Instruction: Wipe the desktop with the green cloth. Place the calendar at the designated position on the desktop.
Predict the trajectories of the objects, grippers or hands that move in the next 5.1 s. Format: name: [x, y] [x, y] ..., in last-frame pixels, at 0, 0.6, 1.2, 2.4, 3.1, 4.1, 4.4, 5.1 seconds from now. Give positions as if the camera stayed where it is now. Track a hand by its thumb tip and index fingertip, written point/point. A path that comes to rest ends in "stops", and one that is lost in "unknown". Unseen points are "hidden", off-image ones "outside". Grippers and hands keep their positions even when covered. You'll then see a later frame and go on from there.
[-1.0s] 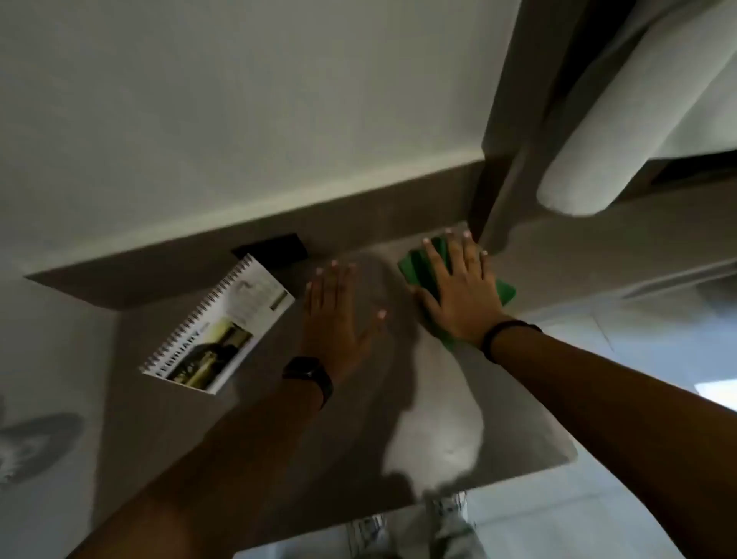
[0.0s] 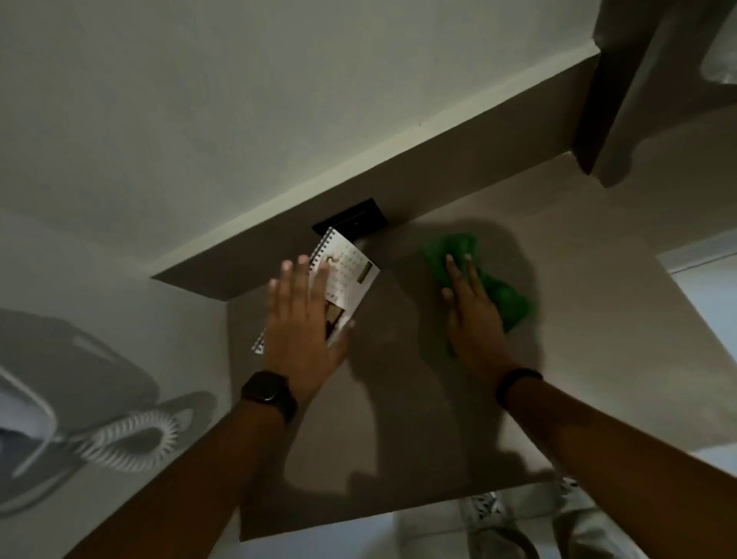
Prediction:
green cloth: [474, 286] [354, 291] [360, 274] [356, 288] [425, 270] [537, 229] [538, 241] [538, 241]
spiral-bound desk calendar: [325, 294] [325, 294] [325, 294] [325, 294] [325, 294] [325, 294] [305, 307] [299, 289]
left hand: [350, 318]/[318, 263] [318, 320]/[289, 267] [314, 321]/[288, 267] [315, 326]/[287, 266] [335, 299]/[288, 245] [467, 275]/[422, 246] [345, 344]/[296, 360] [255, 320]/[266, 305]
right hand: [444, 291]/[448, 256] [321, 316]/[328, 275] [323, 294]/[337, 250] [338, 327]/[330, 278] [418, 281]/[418, 243] [489, 258]/[502, 217] [388, 273]/[376, 243] [371, 311]/[363, 259]

